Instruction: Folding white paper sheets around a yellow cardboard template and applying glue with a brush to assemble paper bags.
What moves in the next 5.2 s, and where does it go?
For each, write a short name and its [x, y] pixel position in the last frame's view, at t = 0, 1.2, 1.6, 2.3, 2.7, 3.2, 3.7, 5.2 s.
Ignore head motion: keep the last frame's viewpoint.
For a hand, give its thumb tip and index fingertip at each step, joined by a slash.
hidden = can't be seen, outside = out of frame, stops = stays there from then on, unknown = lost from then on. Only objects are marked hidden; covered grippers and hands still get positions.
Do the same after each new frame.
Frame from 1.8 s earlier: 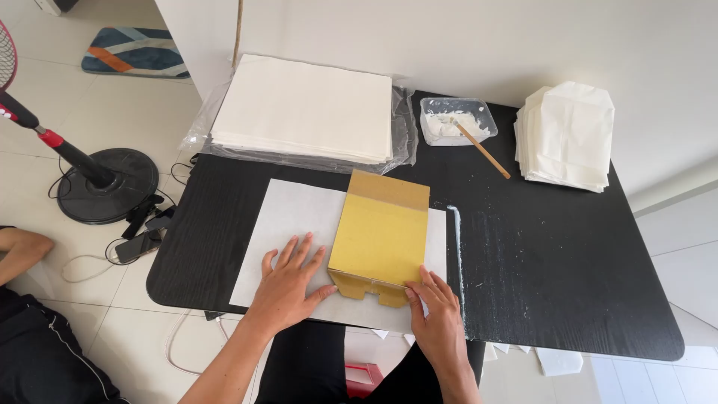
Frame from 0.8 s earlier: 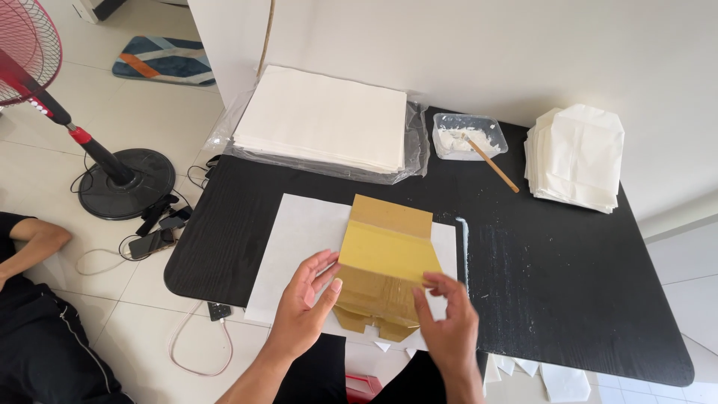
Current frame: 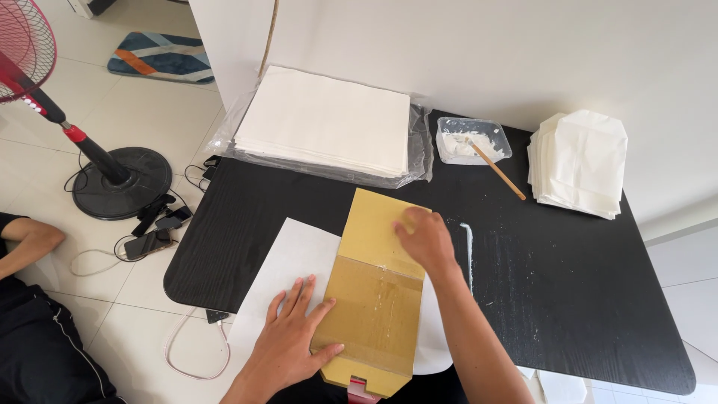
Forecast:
yellow cardboard template: [376, 287] [382, 238] [385, 245] [383, 244] [383, 246] [384, 242] [384, 236] [386, 231]
white paper sheet: [317, 301] [334, 260] [334, 268] [333, 263] [332, 266] [332, 268] [332, 264] [337, 268]
left hand: [342, 345]/[332, 301] [365, 276]/[346, 235] [370, 292]/[348, 240] [362, 285]/[346, 231] [352, 343]/[342, 246] [354, 323]/[347, 248] [356, 320]/[340, 238] [356, 321]/[340, 236]
right hand: [397, 224]/[406, 212] [409, 273]/[420, 251] [413, 286]/[431, 254] [410, 294]/[436, 261] [386, 321]/[423, 267] [390, 324]/[427, 274] [403, 301]/[405, 279] [411, 291]/[410, 278]

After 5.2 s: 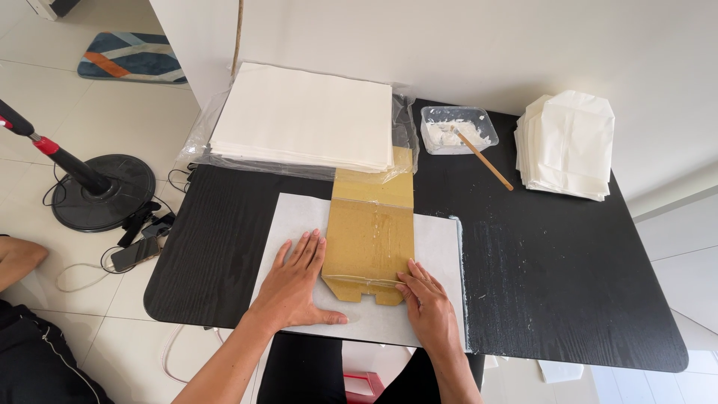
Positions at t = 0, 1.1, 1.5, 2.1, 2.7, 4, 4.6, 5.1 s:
yellow cardboard template: [371, 228] [368, 233] [371, 235] [377, 236] [377, 239] [397, 237] stops
white paper sheet: [322, 267] [322, 267] [322, 267] [322, 267] [322, 267] [319, 271] [319, 280] [356, 275]
left hand: [347, 322]/[323, 238] [350, 325]/[325, 241] [351, 325]/[324, 242] [350, 322]/[324, 241] [349, 323]/[323, 240] [294, 346]/[277, 259] [321, 338]/[287, 255] [291, 220]/[303, 215]
right hand: [401, 288]/[399, 274] [405, 297]/[407, 281] [404, 296]/[405, 278] [403, 297]/[402, 278] [401, 296]/[402, 276] [389, 304]/[402, 278] [398, 301]/[405, 278] [400, 298]/[407, 276]

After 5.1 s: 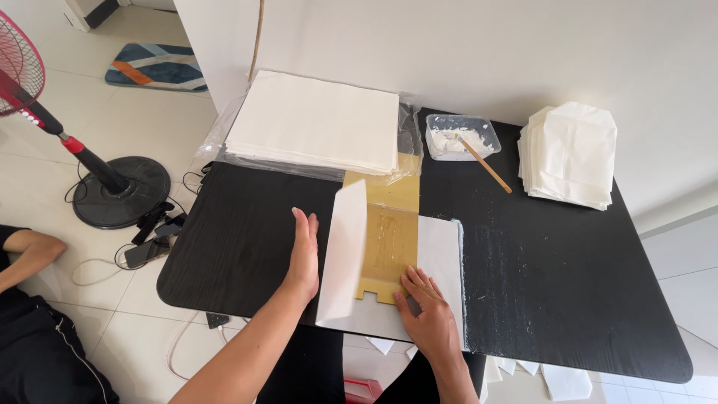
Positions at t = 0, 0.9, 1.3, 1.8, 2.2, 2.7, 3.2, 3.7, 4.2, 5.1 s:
white paper sheet: [355, 269] [379, 272] [377, 273] [378, 272] [377, 272] [376, 273] [375, 276] [376, 270] [381, 272] [382, 270]
left hand: [294, 212]/[307, 212] [376, 237]/[350, 217] [373, 247]/[358, 214] [373, 242]/[357, 213] [375, 245]/[358, 212] [376, 243]/[360, 210] [378, 252]/[361, 218] [350, 347]/[335, 284] [340, 297]/[344, 262] [374, 290]/[371, 221]
right hand: [396, 295]/[404, 275] [394, 295]/[400, 275] [382, 308]/[393, 279] [393, 304]/[389, 288] [391, 305]/[389, 290] [399, 290]/[396, 290] [377, 231]/[395, 241] [376, 229]/[401, 236] [379, 229]/[402, 240] [422, 226]/[449, 223]

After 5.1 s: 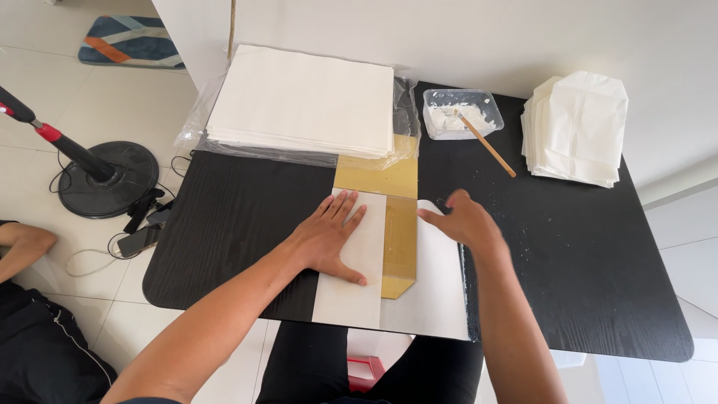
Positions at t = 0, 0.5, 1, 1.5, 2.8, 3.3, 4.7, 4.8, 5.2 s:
white paper sheet: [378, 263] [375, 263] [373, 261] [368, 262] [365, 260] [365, 262] [365, 259] [365, 259] [365, 253]
left hand: [369, 285]/[365, 210] [378, 266]/[369, 207] [378, 266]/[372, 207] [376, 252]/[373, 207] [378, 267]/[381, 208] [382, 274]/[379, 213] [374, 271]/[380, 208] stops
right hand: [420, 214]/[448, 209] [421, 230]/[418, 247] [428, 222]/[427, 244] [386, 223]/[384, 243] [403, 322]/[409, 266] [401, 270]/[405, 245] [363, 396]/[375, 317] outside/[364, 338] [313, 335]/[313, 271]

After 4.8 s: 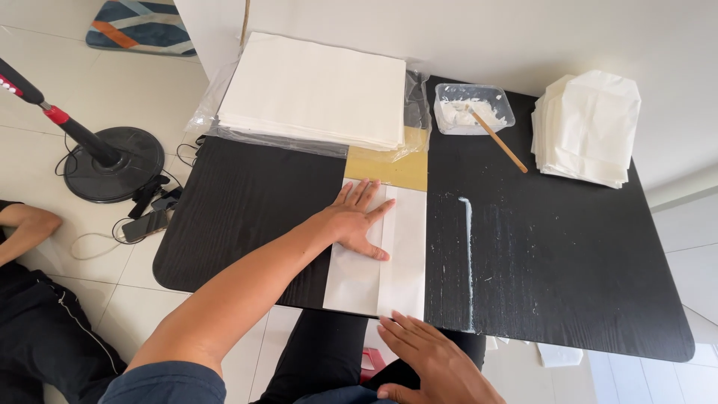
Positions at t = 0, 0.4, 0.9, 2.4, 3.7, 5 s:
wooden glue brush: [497, 139] [497, 139] [497, 139] [497, 139] [497, 139] [513, 107]
left hand: [387, 261]/[394, 199] [389, 262]/[392, 202] [387, 261]/[393, 199] [389, 260]/[387, 190] [462, 248]/[457, 235] [457, 239]/[460, 230]
right hand: [375, 391]/[378, 326] [327, 321]/[326, 259] [341, 383]/[337, 330] [466, 309]/[481, 287] [502, 168]/[518, 120] [527, 96]/[513, 97]

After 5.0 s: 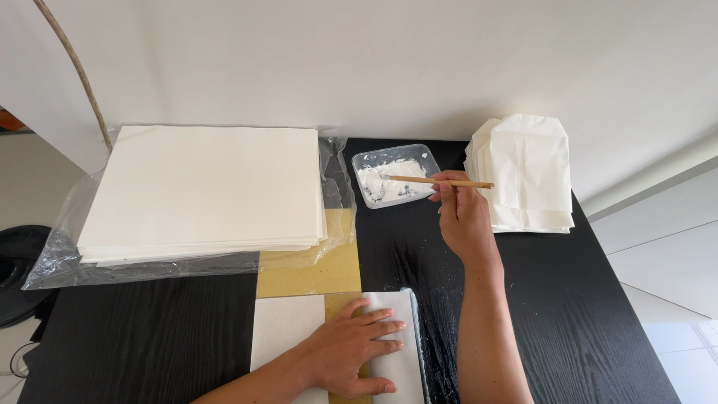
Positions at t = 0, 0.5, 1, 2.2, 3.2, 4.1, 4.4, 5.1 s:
wooden glue brush: [438, 181] [446, 177] [495, 177] [531, 322] [481, 263] [512, 323] [495, 307] [494, 309]
left hand: [394, 388]/[403, 348] [392, 389]/[402, 347] [392, 392]/[402, 349] [391, 375]/[394, 329] [395, 366]/[396, 330] stops
right hand: [446, 182]/[433, 181] [458, 178]/[443, 175] [520, 175]/[502, 177] [515, 339]/[511, 314] [454, 270]/[453, 265] [476, 323]/[475, 323] [462, 305]/[463, 307] [467, 313]/[465, 313]

